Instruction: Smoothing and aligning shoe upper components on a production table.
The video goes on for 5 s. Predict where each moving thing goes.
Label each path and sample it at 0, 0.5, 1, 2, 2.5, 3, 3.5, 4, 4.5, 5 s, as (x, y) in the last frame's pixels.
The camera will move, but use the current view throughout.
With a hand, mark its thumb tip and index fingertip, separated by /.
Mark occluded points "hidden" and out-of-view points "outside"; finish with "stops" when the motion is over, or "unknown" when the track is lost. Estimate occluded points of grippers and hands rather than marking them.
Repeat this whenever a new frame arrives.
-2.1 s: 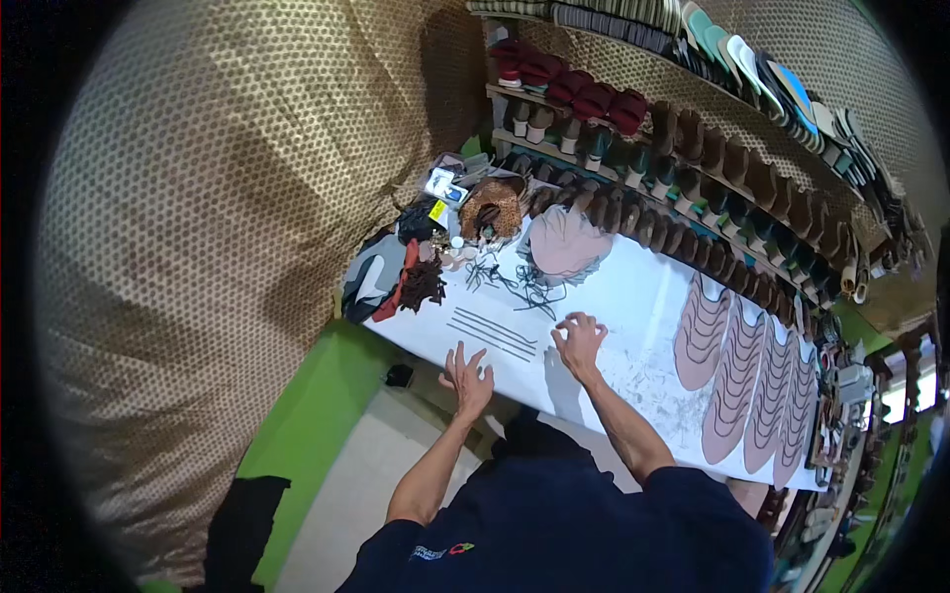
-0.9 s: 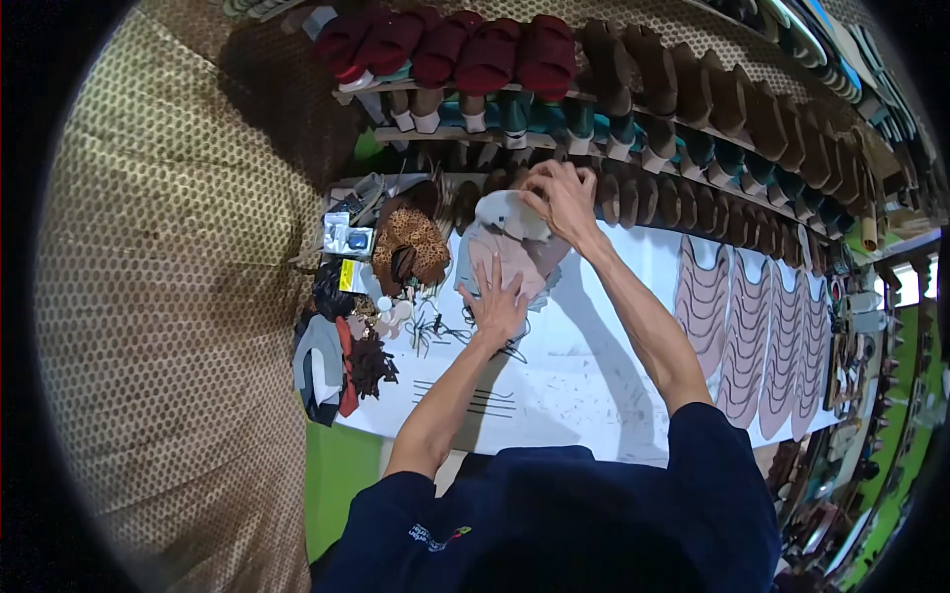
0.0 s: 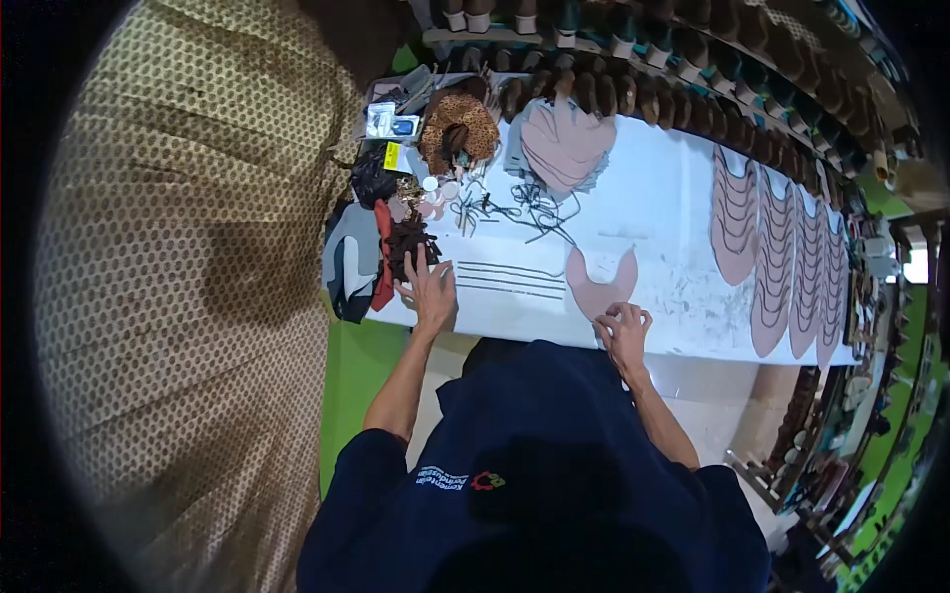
thin black trim strip: (509, 267) (509, 267) (510, 269) (628, 309) (608, 287) (597, 277) stops
left hand: (451, 275)/(448, 265) (454, 265)/(455, 258) (459, 266)/(458, 262) (579, 288)/(581, 286) (554, 246)/(560, 235) (554, 264)/(559, 256) (571, 278)/(573, 257) (567, 265)/(570, 255) stops
right hand: (597, 325)/(599, 320) (573, 284)/(575, 280) (568, 277)/(569, 275) (672, 340)/(673, 336) (616, 295)/(620, 289) (595, 280)/(597, 279) (597, 280)/(601, 279) (598, 274)/(600, 276) (580, 255)/(584, 258) (576, 254)/(581, 259)

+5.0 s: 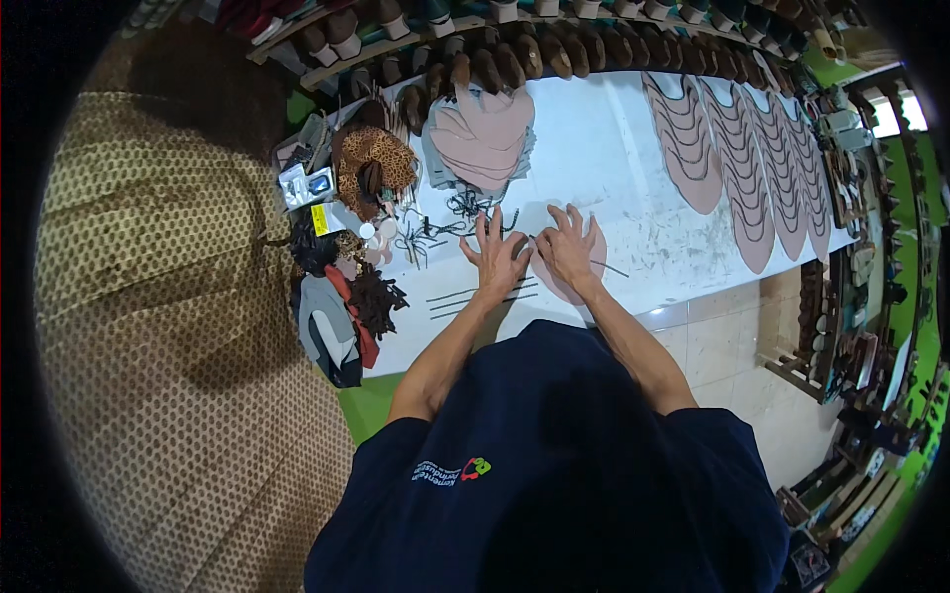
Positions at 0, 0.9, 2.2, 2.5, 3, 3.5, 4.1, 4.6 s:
right hand: (537, 240)/(544, 241) (556, 255)/(563, 247) (555, 255)/(563, 257) (556, 258)/(561, 260) (554, 260)/(559, 261) (551, 260)/(558, 258) (549, 253)/(557, 253) (575, 255)/(581, 248)

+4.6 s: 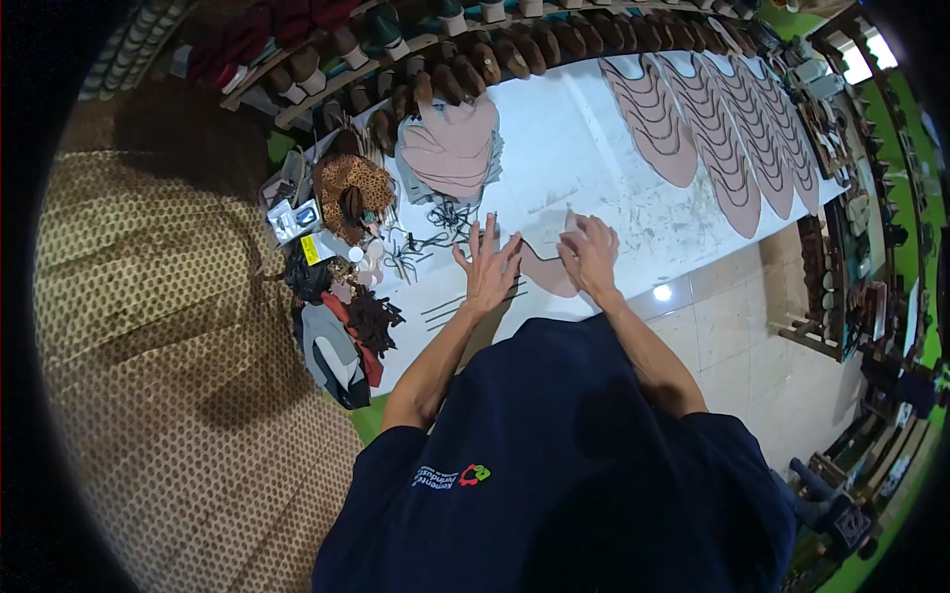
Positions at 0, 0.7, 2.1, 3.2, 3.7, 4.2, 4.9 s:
left hand: (517, 259)/(519, 238) (526, 270)/(533, 253) (528, 269)/(538, 257) (527, 273)/(542, 256) (528, 273)/(548, 257) (534, 277)/(552, 257) (543, 272)/(553, 257)
right hand: (559, 249)/(564, 241) (578, 267)/(584, 267) (579, 272)/(583, 272) (578, 252)/(582, 250) (577, 248)/(581, 245) stops

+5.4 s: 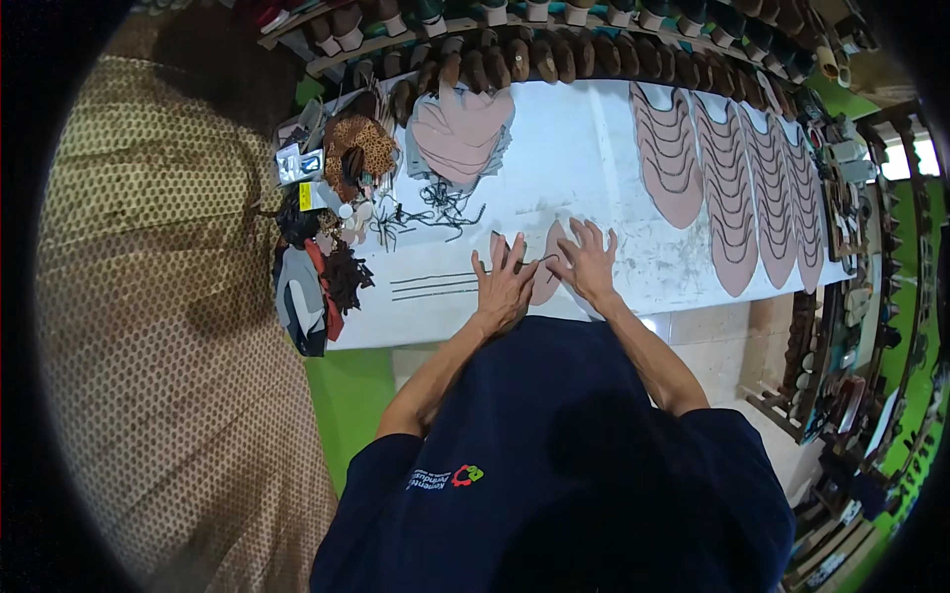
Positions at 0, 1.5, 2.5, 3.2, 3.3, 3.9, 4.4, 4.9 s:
right hand: (555, 258)/(561, 248) (556, 250)/(557, 248) (552, 246)/(553, 243) (554, 250)/(560, 241) (557, 252)/(559, 245) (566, 234)/(567, 219) (563, 248)/(562, 242) (570, 244)/(572, 240)

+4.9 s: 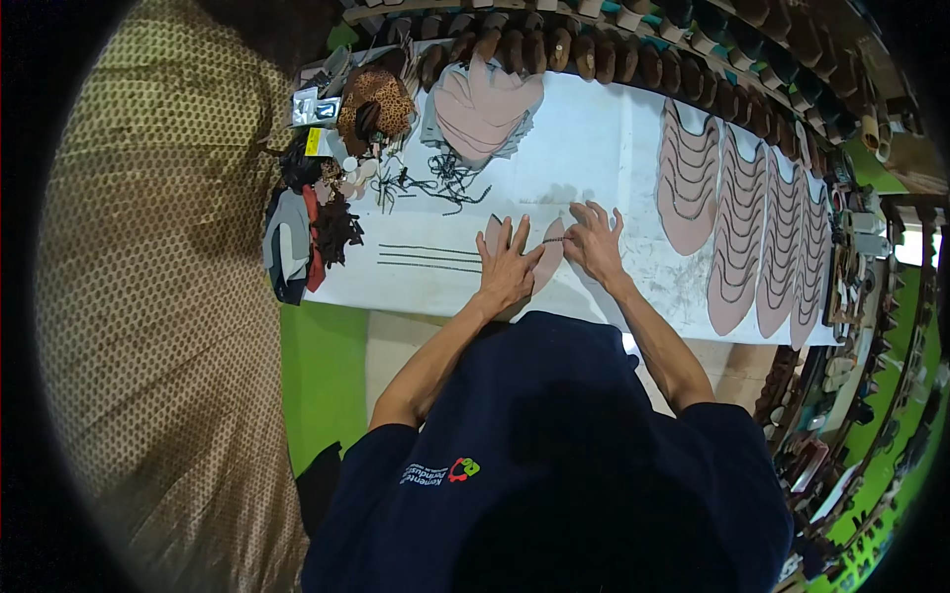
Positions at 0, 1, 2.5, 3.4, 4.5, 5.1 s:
thin black trim strip: (543, 243) (541, 243) (543, 237) (545, 235) (544, 234) (524, 253)
left hand: (527, 272)/(541, 250) (534, 267)/(544, 249) (539, 252)/(549, 234) (543, 247)/(548, 236) (545, 252)/(548, 233) (510, 268)/(513, 249)
right hand: (568, 244)/(571, 241) (556, 227)/(558, 222) (558, 228)/(559, 224) (563, 219)/(563, 217) (554, 215)/(566, 210) (541, 233)/(567, 200)

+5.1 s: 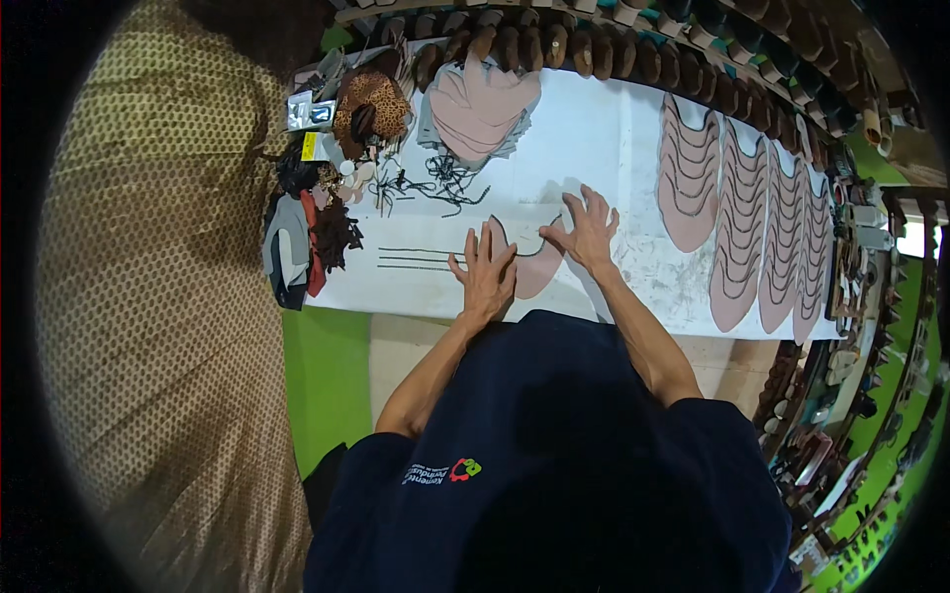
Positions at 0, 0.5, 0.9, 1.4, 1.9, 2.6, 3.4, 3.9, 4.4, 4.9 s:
pink U-shaped shoe upper: (531, 274) (531, 274) (531, 274) (531, 274) (539, 293) (581, 357) (681, 329) (693, 260) (681, 249) (675, 249)
thin black trim strip: (530, 255) (530, 255) (530, 255) (530, 255) (528, 256) (561, 289) (665, 293) (681, 236) stops
left hand: (512, 268)/(514, 249) (508, 270)/(511, 248) (494, 252)/(492, 216) (492, 249)/(470, 226) (489, 241)/(485, 239) (518, 276)/(511, 275) (623, 276)/(617, 269) (637, 218)/(632, 213) (635, 211)/(628, 208) (650, 223)/(642, 207)
right hand: (542, 232)/(567, 198) (535, 249)/(561, 203) (519, 254)/(537, 206) (552, 245)/(576, 226) (560, 242)/(566, 241) (591, 271)/(594, 267) (692, 279)/(693, 278) (706, 230)/(707, 229) (704, 224)/(705, 225) (692, 237)/(705, 219)

